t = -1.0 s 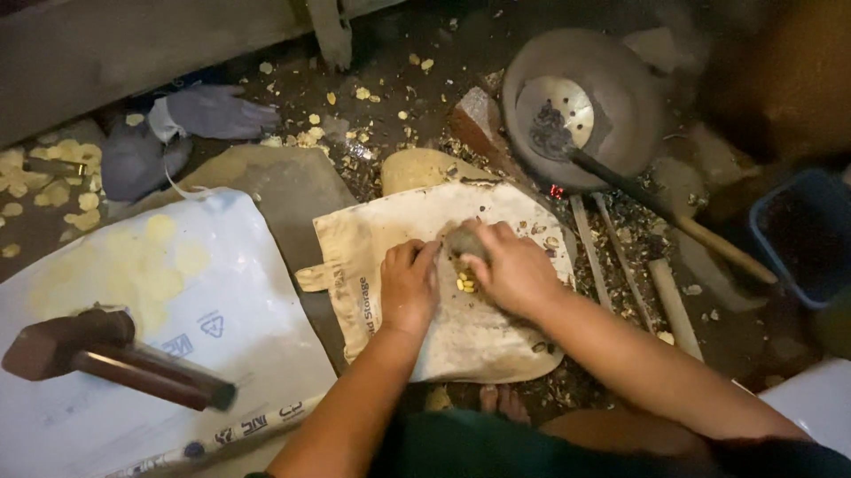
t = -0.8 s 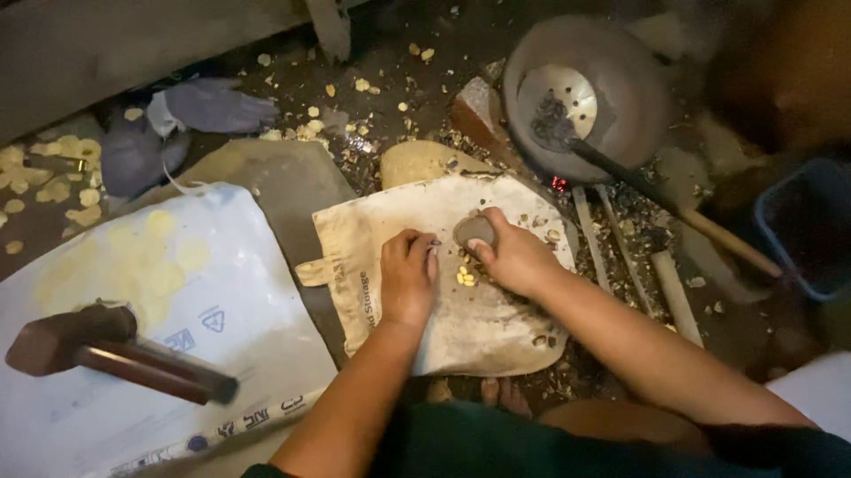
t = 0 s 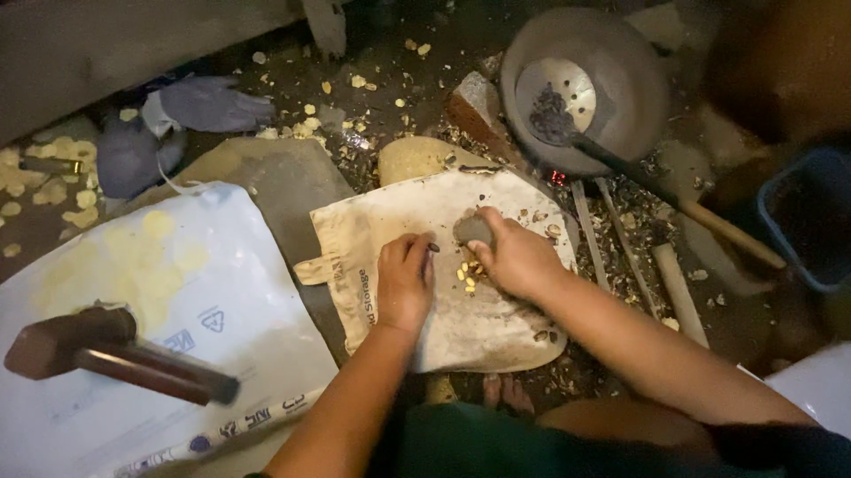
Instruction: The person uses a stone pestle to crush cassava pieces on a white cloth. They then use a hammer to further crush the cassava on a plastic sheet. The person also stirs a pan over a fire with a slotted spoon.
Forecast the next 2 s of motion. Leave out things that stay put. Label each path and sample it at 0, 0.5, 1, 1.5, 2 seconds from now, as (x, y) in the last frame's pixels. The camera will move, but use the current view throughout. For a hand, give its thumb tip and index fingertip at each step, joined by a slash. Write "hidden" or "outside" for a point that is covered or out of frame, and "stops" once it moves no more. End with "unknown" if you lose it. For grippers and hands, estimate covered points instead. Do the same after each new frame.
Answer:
round grey stone pestle: (471, 230) (478, 248) (465, 231) (467, 234) (457, 228)
left hand: (429, 259)/(432, 242) (451, 255)/(445, 248) (425, 264)/(428, 249) (444, 254)/(436, 240) (419, 250)/(419, 241)
right hand: (475, 252)/(473, 220) (485, 273)/(475, 237) (469, 253)/(467, 220) (472, 257)/(471, 221) (463, 253)/(463, 218)

